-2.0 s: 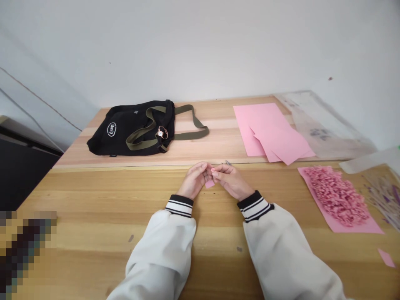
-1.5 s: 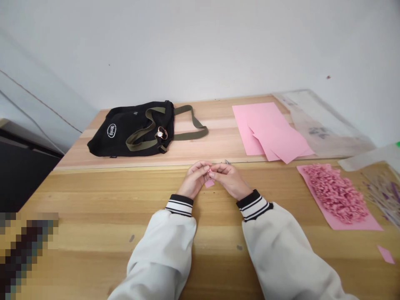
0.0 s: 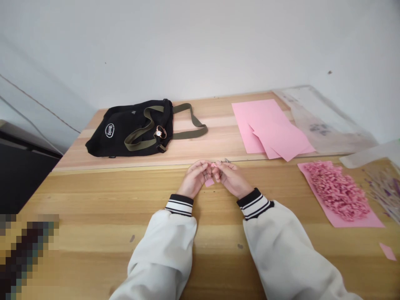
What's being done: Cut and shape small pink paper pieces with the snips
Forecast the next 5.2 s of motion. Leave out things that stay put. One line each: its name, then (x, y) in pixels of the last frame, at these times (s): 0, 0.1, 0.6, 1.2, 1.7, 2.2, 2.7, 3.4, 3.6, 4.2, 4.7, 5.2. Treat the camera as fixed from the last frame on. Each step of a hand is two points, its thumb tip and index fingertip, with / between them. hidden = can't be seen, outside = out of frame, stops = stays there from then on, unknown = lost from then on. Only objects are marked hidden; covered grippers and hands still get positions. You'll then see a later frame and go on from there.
right hand: (216, 161)/(214, 172) (216, 161)/(215, 173) (213, 166)/(214, 173) (211, 170)/(212, 170) stops

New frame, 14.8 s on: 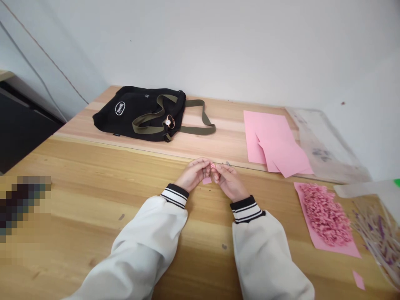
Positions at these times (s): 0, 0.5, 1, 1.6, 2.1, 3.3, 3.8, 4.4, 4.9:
right hand: (216, 165)/(212, 171) (213, 168)/(213, 173) (210, 174)/(213, 174) (209, 173)/(212, 174) (209, 173)/(212, 174) (212, 169)/(214, 177) (213, 168)/(212, 174) (214, 166)/(210, 172) (211, 169)/(212, 174)

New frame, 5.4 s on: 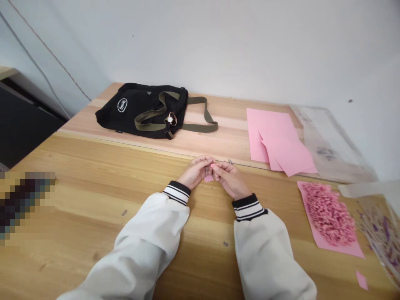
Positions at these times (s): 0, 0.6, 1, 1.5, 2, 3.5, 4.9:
left hand: (214, 160)/(213, 163) (197, 150)/(199, 153) (199, 153)/(201, 154) (203, 154)/(205, 156) stops
right hand: (214, 167)/(213, 169) (221, 163)/(221, 169) (221, 162)/(219, 168) (221, 161)/(217, 167) (221, 160)/(219, 167) (217, 165)/(216, 166) (215, 168)/(217, 166)

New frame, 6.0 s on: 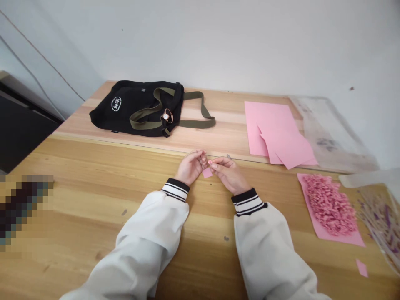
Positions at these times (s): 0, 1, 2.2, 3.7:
left hand: (203, 152)/(205, 153) (204, 151)/(204, 153) (216, 160)/(211, 159) (215, 161)/(212, 159)

